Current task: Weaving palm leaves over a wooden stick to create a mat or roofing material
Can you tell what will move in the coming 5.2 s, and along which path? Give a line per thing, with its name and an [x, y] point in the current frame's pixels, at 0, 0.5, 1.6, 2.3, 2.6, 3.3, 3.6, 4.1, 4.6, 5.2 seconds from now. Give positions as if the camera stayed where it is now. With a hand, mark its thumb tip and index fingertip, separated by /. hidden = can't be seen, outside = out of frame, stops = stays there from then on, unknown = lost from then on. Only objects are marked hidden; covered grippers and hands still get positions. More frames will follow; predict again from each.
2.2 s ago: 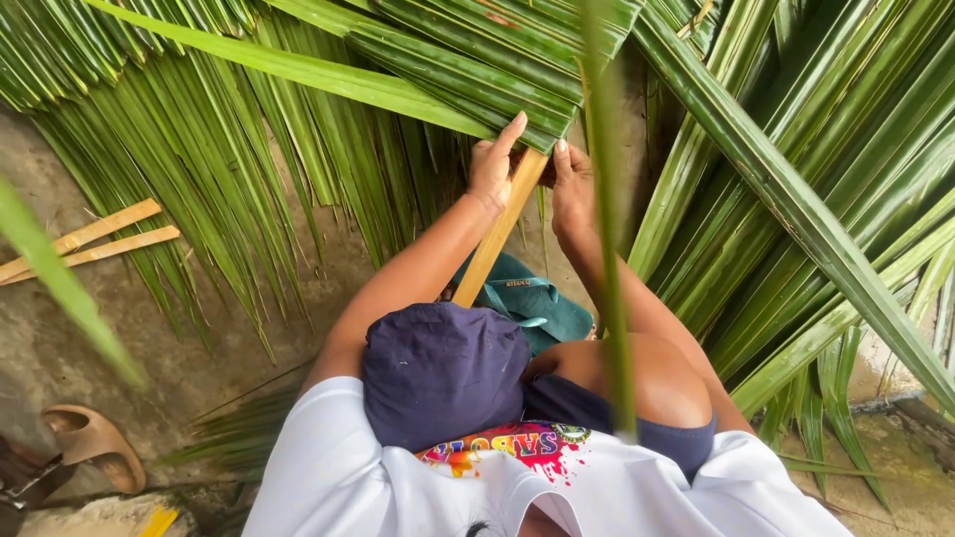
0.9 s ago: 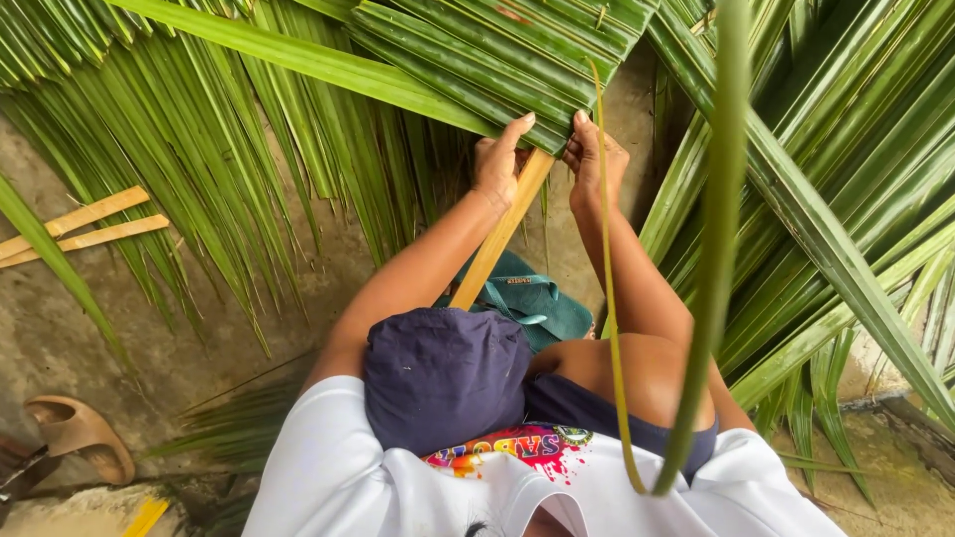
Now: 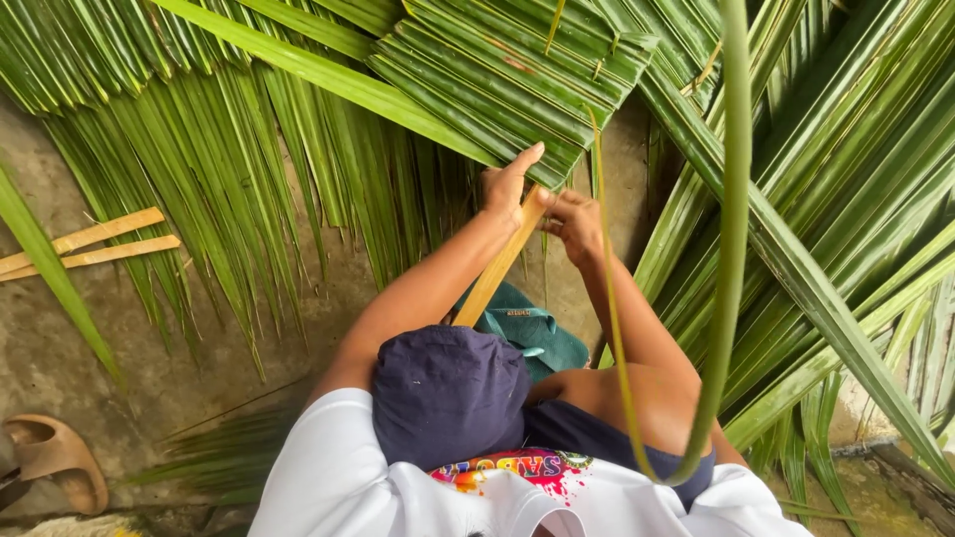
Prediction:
woven palm leaf panel on a wooden stick: [515, 82] [519, 81] [517, 103] [516, 104] [517, 105] [523, 103] [524, 104] [533, 101] [539, 99] [542, 93]
left hand: [552, 144]/[528, 157] [554, 148]/[537, 164] [542, 155]/[528, 166] [544, 155]/[531, 160] [547, 153]/[533, 157] [540, 151]/[540, 156] [540, 151]/[540, 159] [532, 150]/[532, 150] [492, 139]/[508, 144] [509, 137]/[509, 139]
right hand: [540, 187]/[546, 195] [551, 186]/[544, 204] [563, 183]/[542, 208] [573, 178]/[578, 168] [567, 176]/[573, 172] [564, 140]/[564, 140] [566, 139]/[570, 137] [569, 138]/[572, 132] stops

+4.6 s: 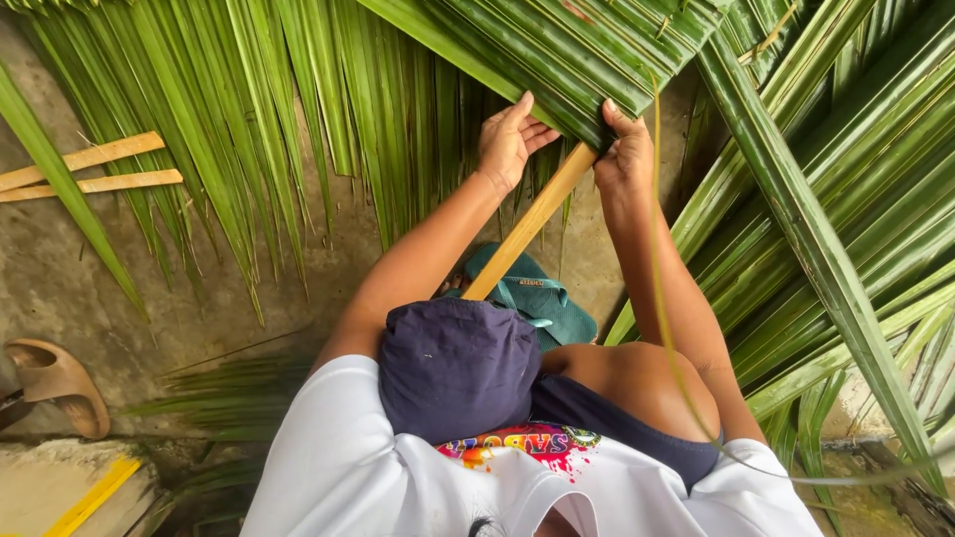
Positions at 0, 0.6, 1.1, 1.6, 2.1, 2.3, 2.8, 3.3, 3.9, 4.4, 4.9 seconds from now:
woven palm leaf panel on a wooden stick: [582, 57] [585, 51] [572, 35] [572, 33] [572, 39] [570, 37] [567, 45] [567, 56] [572, 53] [567, 53] [549, 39]
left hand: [526, 97]/[542, 105] [542, 97]/[542, 100] [513, 67]/[510, 66] [479, 65]/[465, 52] [461, 51]/[448, 41] [454, 61]/[443, 58] [464, 68]/[504, 86] [583, 107]/[559, 133] [597, 105]/[569, 126] [586, 101]/[581, 102] [585, 100]/[563, 108]
right hand: [611, 106]/[614, 100] [615, 103]/[618, 98] [614, 109]/[624, 103] [610, 111]/[615, 104] [610, 112]/[615, 107] [612, 109]/[617, 106] [610, 107]/[616, 102] [609, 99]/[628, 91] [614, 102]/[630, 99] [651, 117]/[637, 101] [655, 87]/[621, 91]

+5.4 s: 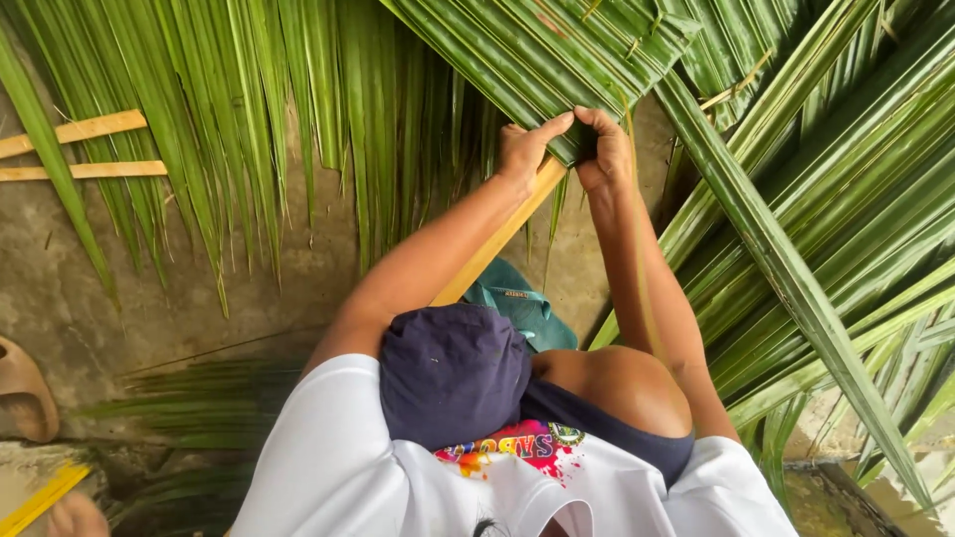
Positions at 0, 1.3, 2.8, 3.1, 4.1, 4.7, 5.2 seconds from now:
thin yellow-green binding strip: [651, 321] [651, 321] [814, 89] [799, 59] [729, 98] [455, 344] [306, 115]
left hand: [585, 116]/[560, 120] [561, 116]/[555, 132] [564, 118]/[547, 134] [561, 119]/[545, 135] [565, 120]/[552, 137] [570, 117]/[554, 130] [570, 113]/[561, 122]
right hand: [579, 106]/[582, 111] [599, 122]/[597, 127] [601, 116]/[599, 115] [594, 115]/[593, 114] [593, 115]/[592, 113] [598, 115]/[596, 118] [595, 140]/[597, 125]

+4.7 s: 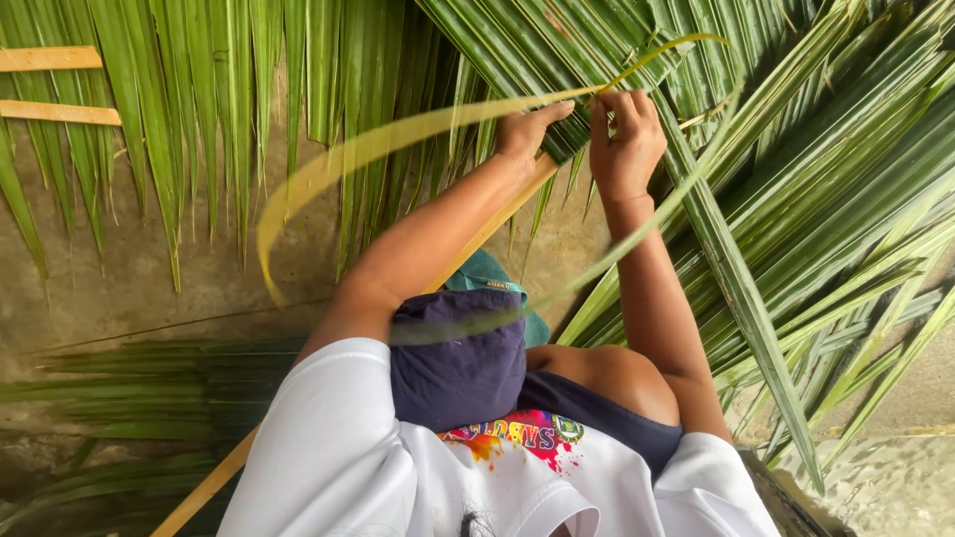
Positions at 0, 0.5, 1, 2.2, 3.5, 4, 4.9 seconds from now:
woven palm leaf panel on a wooden stick: [560, 60] [570, 65] [574, 69] [568, 74] [565, 79] [545, 66] [562, 49]
thin yellow-green binding strip: [433, 328] [287, 69] [298, 148] [362, 142] [366, 173] [661, 101] [679, 103]
left hand: [567, 109]/[550, 120] [573, 103]/[563, 112] [571, 106]/[566, 106] [569, 109]/[561, 106] [568, 119]/[564, 111] [562, 99]/[533, 123] [575, 97]/[549, 112]
right hand: [603, 109]/[601, 111] [590, 135]/[594, 120] [584, 122]/[584, 136] [569, 117]/[572, 139] [573, 127]/[567, 144] [565, 118]/[567, 115] unknown

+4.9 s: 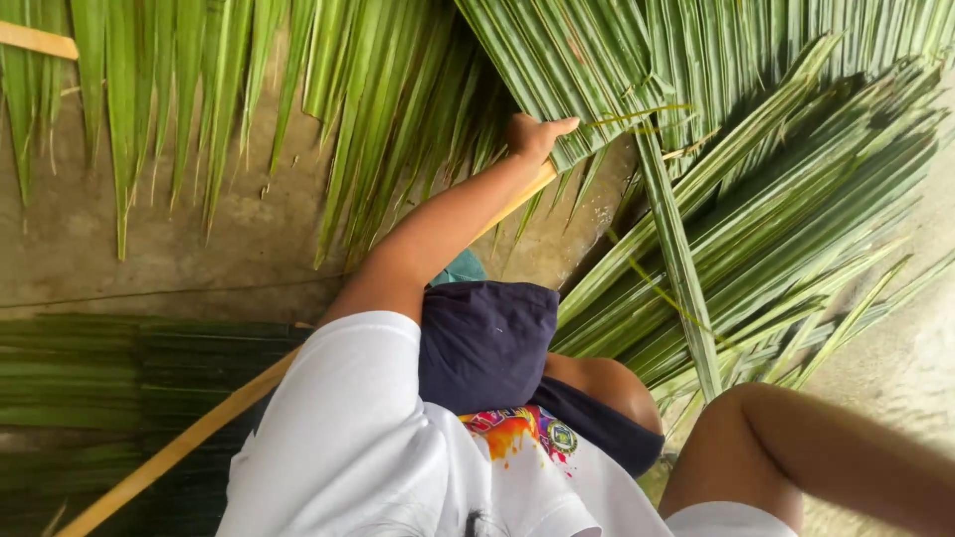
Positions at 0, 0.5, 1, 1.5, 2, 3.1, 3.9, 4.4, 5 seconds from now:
woven palm leaf panel on a wooden stick: [570, 75] [571, 69] [567, 69] [571, 67] [609, 73] [625, 70] [635, 68] [625, 67] [612, 75]
thin yellow-green binding strip: [709, 122] [704, 122] [798, 120] [686, 175] [731, 114] [714, 323] [596, 73] [548, 55] [529, 334]
long green palm leaf: [679, 268] [679, 268] [679, 268] [679, 268] [679, 268] [679, 268] [679, 268] [679, 268] [722, 305]
left hand: [579, 120]/[550, 131] [577, 126]/[551, 147] [573, 126]/[547, 146] [578, 131]/[561, 144] [596, 113]/[564, 130] [596, 114]/[564, 135] [597, 110]/[566, 137] [590, 111]/[556, 135] [573, 125]/[554, 130]

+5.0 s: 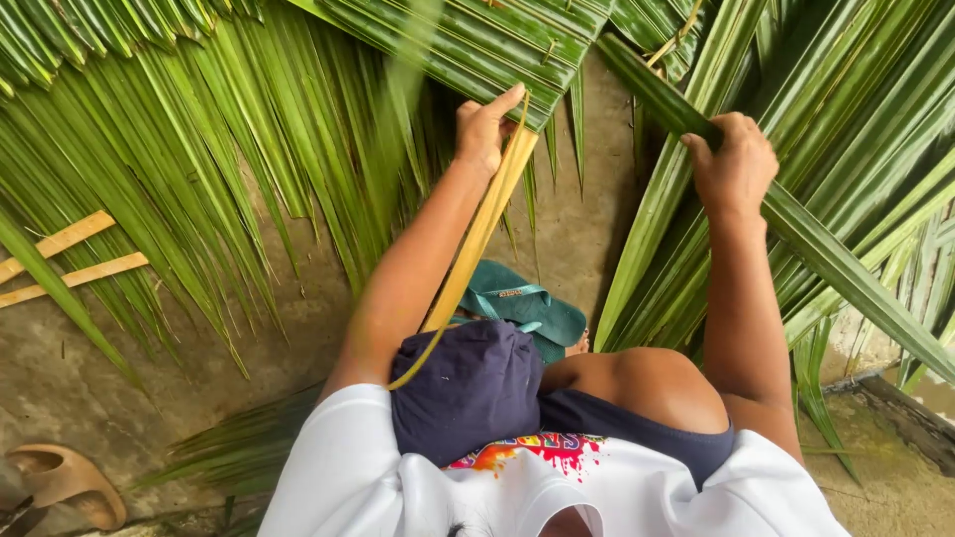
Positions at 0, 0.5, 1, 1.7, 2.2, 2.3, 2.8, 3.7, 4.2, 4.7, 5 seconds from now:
woven palm leaf panel on a wooden stick: [485, 45] [501, 74] [501, 74] [501, 74] [501, 74] [501, 74] [501, 74] [441, 63] [466, 67] [481, 77] [481, 77]
long green palm leaf: [783, 212] [806, 237] [608, 223] [611, 226] [607, 211] [607, 215] [533, 285] [470, 172] [474, 172] [469, 182] [502, 175]
long green palm leaf: hidden hidden [748, 166] [725, 161] [865, 90] [795, 147] [665, 283] [471, 165] [476, 165] [473, 171] [509, 166]
left hand: [516, 91]/[503, 104] [480, 170]/[479, 180] [610, 202]/[607, 202] [606, 196]/[604, 201] [607, 196]/[598, 205] [606, 204]/[601, 214] [531, 296]/[536, 293] [442, 141]/[441, 135] [434, 141]/[429, 137] [398, 137]/[392, 137] [428, 122]/[419, 123]
right hand: [690, 139]/[715, 128] [775, 143]/[790, 133] [614, 198]/[611, 209] [759, 108]/[764, 88] [859, 179]/[857, 155] [827, 194]/[824, 169] [679, 284]/[673, 274] [460, 165]/[483, 162] [474, 159]/[494, 156] [519, 196]/[526, 192] [530, 174]/[531, 160]

